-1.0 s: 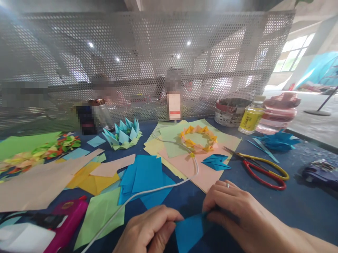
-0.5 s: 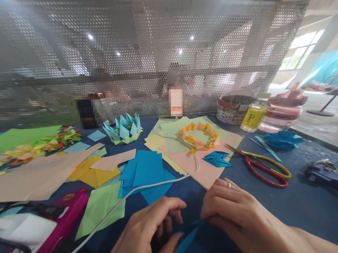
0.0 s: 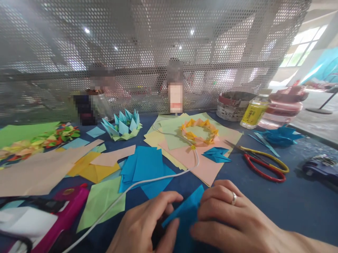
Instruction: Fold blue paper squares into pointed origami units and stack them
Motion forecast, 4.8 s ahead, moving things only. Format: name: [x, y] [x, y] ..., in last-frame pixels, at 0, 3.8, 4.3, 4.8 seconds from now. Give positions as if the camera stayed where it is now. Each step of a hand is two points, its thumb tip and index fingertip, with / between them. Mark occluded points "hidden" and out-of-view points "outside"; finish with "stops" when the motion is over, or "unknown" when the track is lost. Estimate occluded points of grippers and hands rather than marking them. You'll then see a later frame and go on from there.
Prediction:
right hand: [209, 229]/[191, 239] [211, 221]/[204, 221] [211, 232]/[200, 222] [214, 223]/[204, 223]

